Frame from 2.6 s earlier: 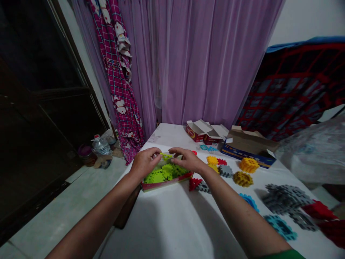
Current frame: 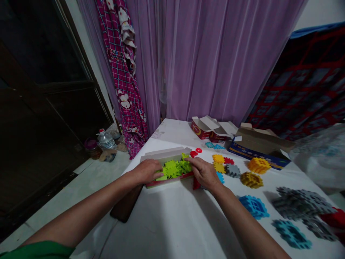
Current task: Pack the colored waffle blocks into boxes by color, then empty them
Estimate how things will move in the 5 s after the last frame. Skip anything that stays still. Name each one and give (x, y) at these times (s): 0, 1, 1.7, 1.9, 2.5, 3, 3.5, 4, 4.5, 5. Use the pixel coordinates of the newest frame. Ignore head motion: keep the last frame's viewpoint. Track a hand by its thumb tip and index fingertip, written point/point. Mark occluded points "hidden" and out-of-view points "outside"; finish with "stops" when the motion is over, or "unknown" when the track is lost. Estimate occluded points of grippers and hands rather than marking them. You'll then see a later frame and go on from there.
red and lime-green cardboard box: (169, 170) (165, 163) (166, 167) (167, 168) (167, 167) (167, 167) (167, 167) (168, 167) stops
lime-green waffle block: (185, 158) (175, 152) (184, 162) (183, 160) hidden hidden hidden hidden hidden hidden
left hand: (162, 177)/(162, 173) (152, 162)/(153, 163) (155, 180)/(153, 182) (155, 167)/(154, 168) (158, 166)/(157, 166) (157, 167)/(157, 168) (159, 174)/(158, 175) (151, 166)/(153, 167) (140, 165)/(140, 163) (142, 166)/(144, 164)
right hand: (192, 166)/(184, 160) (179, 156)/(177, 156) (187, 171)/(182, 171) (187, 165)/(181, 158) (182, 166)/(175, 166) (184, 166)/(177, 164) (177, 162)/(171, 161) (188, 155)/(182, 153) (194, 155)/(193, 154) (188, 164)/(187, 160)

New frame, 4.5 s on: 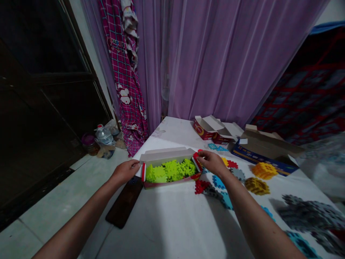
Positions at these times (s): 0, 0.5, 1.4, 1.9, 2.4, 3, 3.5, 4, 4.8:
right hand: (198, 158)/(196, 156) (190, 167)/(189, 162) (194, 172)/(188, 168) (192, 171)/(187, 170) (191, 171)/(188, 168) (184, 172)/(182, 170) (188, 173)/(185, 169) (188, 172)/(185, 169) (175, 174)/(173, 171)

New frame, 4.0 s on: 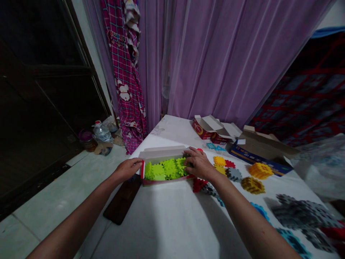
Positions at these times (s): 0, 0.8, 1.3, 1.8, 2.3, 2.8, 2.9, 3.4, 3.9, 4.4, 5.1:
left hand: (142, 164)/(144, 163) (142, 164)/(143, 163) (140, 156)/(140, 156) (142, 159)/(142, 154) (143, 161)/(145, 156) (143, 162)/(146, 156) (143, 162)/(146, 156) (144, 162)/(146, 157) (144, 163)/(146, 158) (144, 163)/(146, 158) (141, 163)/(144, 159)
right hand: (186, 170)/(184, 167) (174, 172)/(172, 169) (198, 150)/(197, 150) (169, 162)/(166, 160) (147, 165)/(153, 165) (146, 164)/(151, 163) (147, 162)/(152, 163) (154, 165)/(156, 168) (152, 163)/(154, 162) (155, 166)/(152, 167) (161, 170)/(154, 169)

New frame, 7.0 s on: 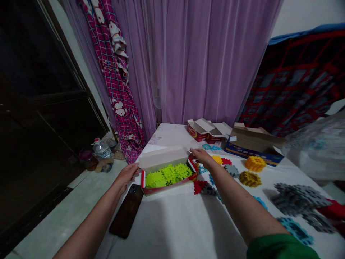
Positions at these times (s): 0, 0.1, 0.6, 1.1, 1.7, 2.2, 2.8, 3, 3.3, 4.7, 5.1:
left hand: (140, 163)/(140, 165) (139, 162)/(139, 163) (139, 165)/(139, 167) (140, 164)/(140, 169) (139, 158)/(140, 170) (140, 154)/(140, 169) (146, 157)/(144, 163) (148, 162)/(146, 168) (148, 174)/(147, 171) (150, 184)/(154, 172) (157, 188)/(162, 175)
right hand: (191, 149)/(188, 153) (192, 148)/(188, 151) (193, 149)/(190, 154) (190, 149)/(190, 159) (191, 143)/(191, 151) (188, 143)/(190, 151) (187, 151)/(188, 156) (187, 155)/(188, 160) (189, 160)/(188, 162) (188, 175)/(182, 163) (189, 181)/(182, 165)

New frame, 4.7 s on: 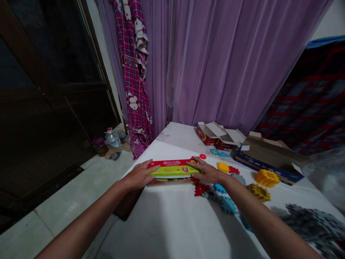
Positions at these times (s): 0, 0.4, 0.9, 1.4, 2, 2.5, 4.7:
red and lime-green cardboard box: (172, 172) (172, 172) (172, 172) (178, 172) (170, 155) (175, 140) (169, 142)
blue cardboard box with brown interior: (268, 160) (268, 160) (268, 160) (268, 160) (268, 160) (268, 160) (176, 183)
left hand: (153, 177)/(158, 166) (159, 182)/(166, 171) (163, 179)/(168, 174) (168, 184)/(169, 162) (168, 159)/(165, 144) (176, 143)/(167, 134) (186, 212)/(182, 211)
right hand: (191, 175)/(186, 163) (191, 181)/(186, 165) (191, 180)/(186, 166) (200, 181)/(199, 166) (263, 192)/(258, 179) outside outside

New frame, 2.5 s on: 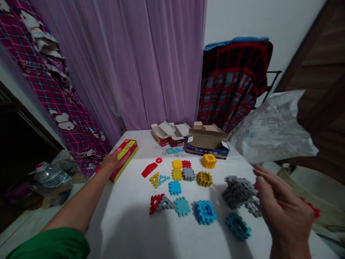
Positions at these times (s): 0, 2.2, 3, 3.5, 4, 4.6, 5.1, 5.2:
red and lime-green cardboard box: (123, 157) (117, 161) stops
blue cardboard box with brown interior: (208, 143) (110, 226) (116, 230) (115, 235) (120, 235) (123, 217) (120, 211) (118, 211)
left hand: (126, 159)/(115, 152) outside outside outside/(98, 252) outside/(90, 258) (128, 249)/(109, 231) (123, 250)/(130, 233) (123, 249)/(130, 232)
right hand: (257, 180)/(252, 174) (268, 234)/(254, 208) (140, 235)/(132, 232) (143, 239)/(133, 231) (141, 238)/(134, 226) (139, 240)/(131, 223) (146, 246)/(139, 228) (150, 247)/(141, 230)

